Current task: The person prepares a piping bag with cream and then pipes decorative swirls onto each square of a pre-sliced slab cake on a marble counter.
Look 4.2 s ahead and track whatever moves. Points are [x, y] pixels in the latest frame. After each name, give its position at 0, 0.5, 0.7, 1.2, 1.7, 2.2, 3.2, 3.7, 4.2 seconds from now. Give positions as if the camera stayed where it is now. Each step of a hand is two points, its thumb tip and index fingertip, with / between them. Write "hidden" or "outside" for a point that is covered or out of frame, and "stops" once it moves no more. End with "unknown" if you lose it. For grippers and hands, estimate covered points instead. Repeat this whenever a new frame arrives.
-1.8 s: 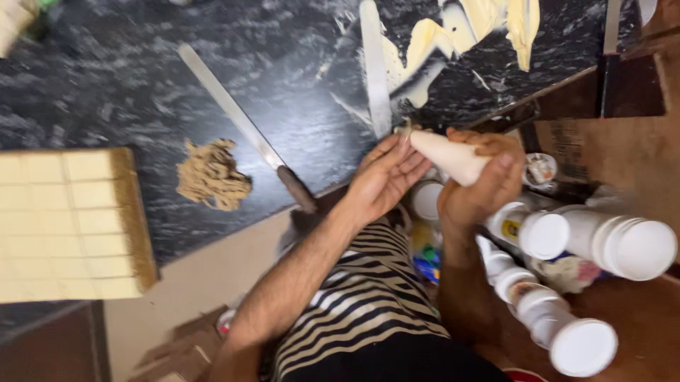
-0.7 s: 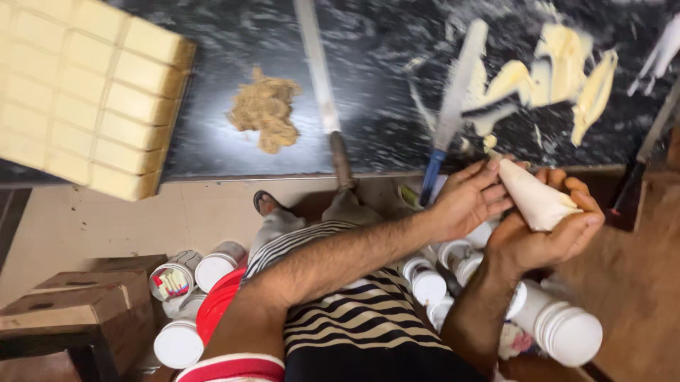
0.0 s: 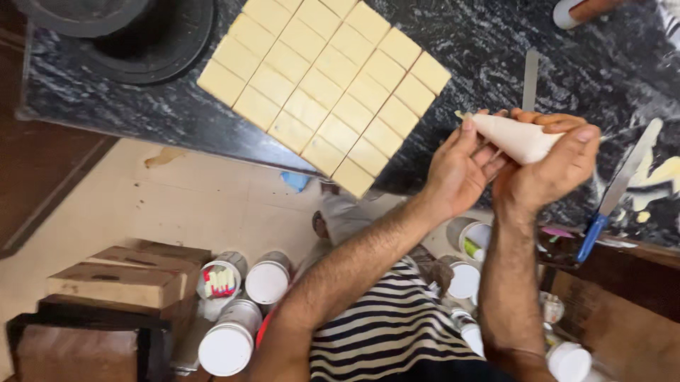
cream-filled piping bag: [514, 138] [486, 76] [488, 64] [493, 55] [493, 39] [477, 39] [434, 1] outside outside
small metal piping nozzle: [465, 117] [449, 72] [455, 63] [460, 57] [453, 40] [443, 40] [402, 9] outside outside
left hand: [463, 124]/[488, 114] [450, 76]/[473, 74] [452, 66]/[476, 63] [457, 59]/[484, 57] [450, 48]/[478, 42] [438, 45]/[466, 39] [399, 16]/[426, 9] outside outside
right hand: [595, 136]/[551, 136] [540, 42]/[513, 57] [546, 28]/[515, 48] [549, 14]/[522, 38] [553, 2]/[529, 15] outside/[505, 23] outside outside outside

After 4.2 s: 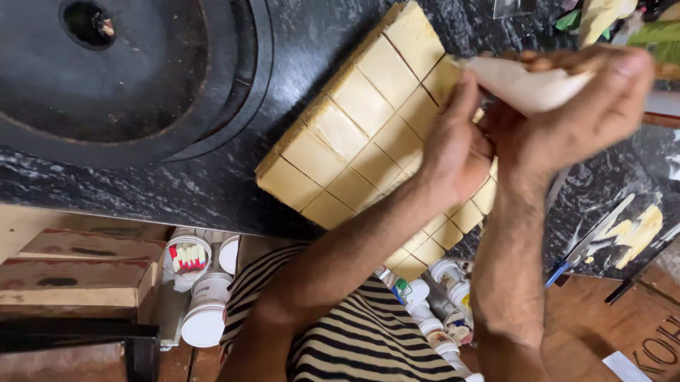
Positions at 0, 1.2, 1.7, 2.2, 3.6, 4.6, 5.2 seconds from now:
cream-filled piping bag: [521, 86] [471, 79] [493, 124] [491, 123] [506, 160] [484, 183] [527, 190]
small metal piping nozzle: [458, 64] [418, 62] [442, 102] [443, 99] [461, 137] [443, 157] [489, 161]
left hand: [460, 81]/[492, 67] [416, 80]/[448, 64] [441, 113]/[475, 102] [441, 117]/[470, 104] [460, 147]/[488, 139] [439, 173]/[464, 159] [485, 172]/[510, 164]
right hand: [633, 71]/[589, 68] [558, 41]/[515, 56] [574, 110]/[533, 122] [575, 114]/[534, 119] [592, 151]/[549, 157] [567, 177]/[529, 183] [602, 192]/[564, 191]

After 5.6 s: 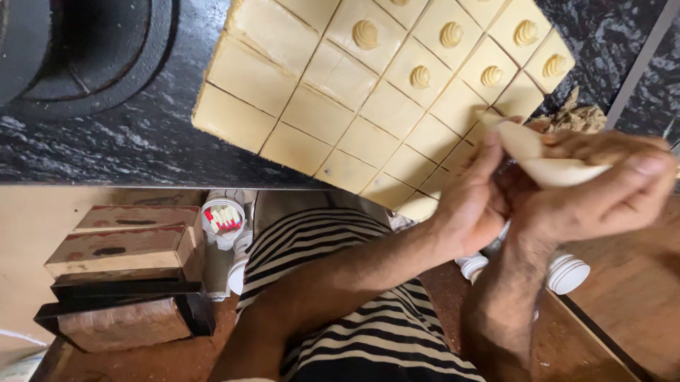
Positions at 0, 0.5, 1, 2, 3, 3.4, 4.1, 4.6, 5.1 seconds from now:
cream-filled piping bag: [540, 157] [523, 163] [502, 181] [430, 141] [384, 130] [339, 130] [385, 159] [357, 168] [323, 169]
small metal piping nozzle: [490, 120] [477, 131] [462, 147] [394, 111] [343, 93] [311, 102] [362, 127] [327, 132] [306, 137]
left hand: [483, 139]/[519, 126] [472, 143]/[505, 131] [454, 160]/[487, 149] [389, 124]/[425, 112] [333, 112]/[375, 91] [305, 117]/[342, 100] [356, 138]/[388, 128] [324, 156]/[356, 138] [298, 158]/[336, 141]
right hand: [651, 161]/[613, 147] [624, 158]/[589, 151] [594, 181]/[555, 178] [534, 142]/[488, 158] [481, 124]/[454, 129] [414, 128]/[399, 132] [465, 168]/[441, 172] [455, 188]/[423, 188] [386, 189]/[380, 186]

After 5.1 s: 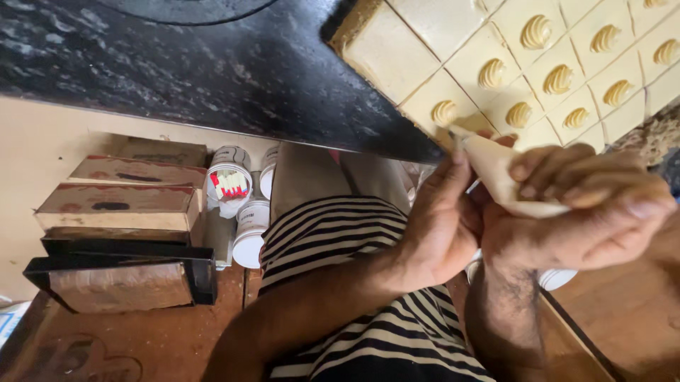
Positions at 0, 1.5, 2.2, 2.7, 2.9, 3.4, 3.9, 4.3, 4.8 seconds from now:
cream-filled piping bag: [497, 172] [622, 212] [611, 229] outside [576, 82] [543, 43] [473, 81] [490, 85] [455, 92]
small metal piping nozzle: [459, 134] [582, 174] [567, 193] [604, 104] [502, 46] [490, 17] [435, 59] [454, 58] [422, 67]
left hand: [451, 156]/[492, 141] [577, 186]/[606, 189] [561, 205]/[589, 209] [596, 131]/[648, 120] [504, 74]/[568, 53] [487, 40]/[544, 17] [435, 87]/[483, 63] [452, 81]/[495, 60] [422, 90]/[465, 66]
right hand: [645, 207]/[585, 197] outside outside outside outside outside outside/[593, 79] outside/[612, 84] outside/[571, 100]

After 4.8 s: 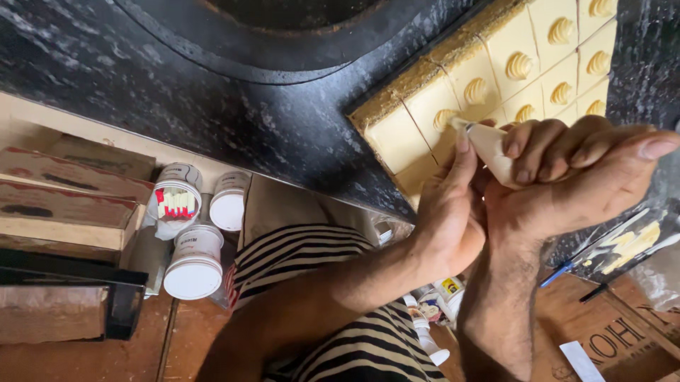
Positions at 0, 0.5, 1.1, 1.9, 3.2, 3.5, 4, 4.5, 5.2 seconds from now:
cream-filled piping bag: [491, 151] [453, 171] [556, 239] [612, 260] [580, 278] [581, 271] [563, 277] [567, 284] [567, 301]
small metal piping nozzle: [460, 125] [424, 146] [521, 199] [579, 231] [551, 249] [554, 239] [534, 247] [545, 254] [540, 267]
left hand: [458, 143]/[492, 133] [424, 164]/[458, 153] [517, 219]/[542, 214] [575, 243]/[602, 240] [546, 265]/[573, 264] [548, 255]/[570, 250] [530, 261]/[552, 258] [543, 270]/[562, 263] [538, 285]/[555, 282]
right hand: [664, 160]/[578, 175] [599, 175]/[527, 192] [679, 288]/[623, 287] outside/[677, 295] outside/[637, 300] outside/[638, 301] outside/[618, 307] [673, 327]/[614, 312] [666, 345]/[615, 326]

